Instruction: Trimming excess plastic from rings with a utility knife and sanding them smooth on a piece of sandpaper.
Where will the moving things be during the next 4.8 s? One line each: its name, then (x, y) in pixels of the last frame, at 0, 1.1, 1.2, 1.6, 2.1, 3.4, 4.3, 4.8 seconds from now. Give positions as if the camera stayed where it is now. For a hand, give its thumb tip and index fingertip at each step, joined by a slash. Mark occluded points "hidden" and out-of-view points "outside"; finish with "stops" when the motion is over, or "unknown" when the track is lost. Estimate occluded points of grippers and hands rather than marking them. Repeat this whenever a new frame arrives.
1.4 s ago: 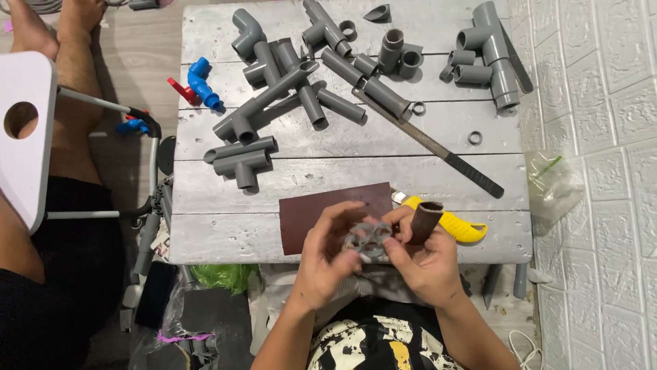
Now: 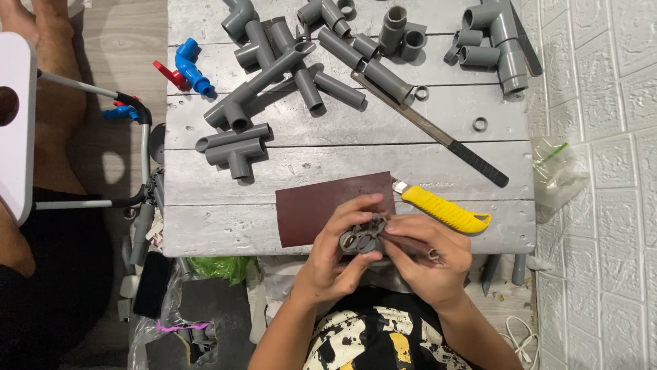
gray plastic ring cluster: (362, 236) (340, 236) (338, 234) (334, 233) (320, 218) (320, 232) (352, 231) (336, 228)
rolled brown sandpaper: (415, 247) (388, 220) (384, 218) (386, 222) (370, 247) (460, 239) (366, 223) (402, 239)
left hand: (383, 255)/(373, 215) (354, 233)/(362, 217) (360, 224)/(363, 214) (366, 222)/(362, 221) (295, 209)/(324, 207) (305, 235)/(341, 205) (339, 210)/(352, 218) (307, 205)/(342, 209)
right hand: (380, 243)/(389, 229) (376, 225)/(374, 216) (376, 221)/(373, 214) (376, 229)/(373, 218) (367, 253)/(364, 240) (450, 238)/(457, 234) (378, 246)/(365, 227) (393, 248)/(407, 238)

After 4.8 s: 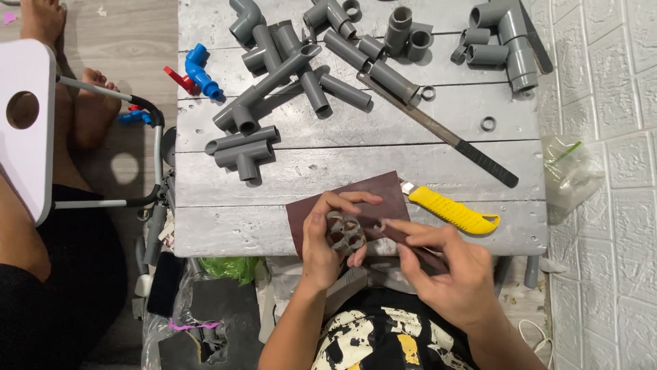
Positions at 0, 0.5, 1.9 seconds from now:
gray plastic ring cluster: (345, 233) (352, 243) (362, 263)
rolled brown sandpaper: (411, 245) (404, 236) (397, 271)
left hand: (316, 211)/(351, 215) (348, 259)/(375, 240) (396, 281)/(376, 247)
right hand: (402, 254)/(416, 245) (396, 252)/(415, 216) (393, 271)/(395, 266)

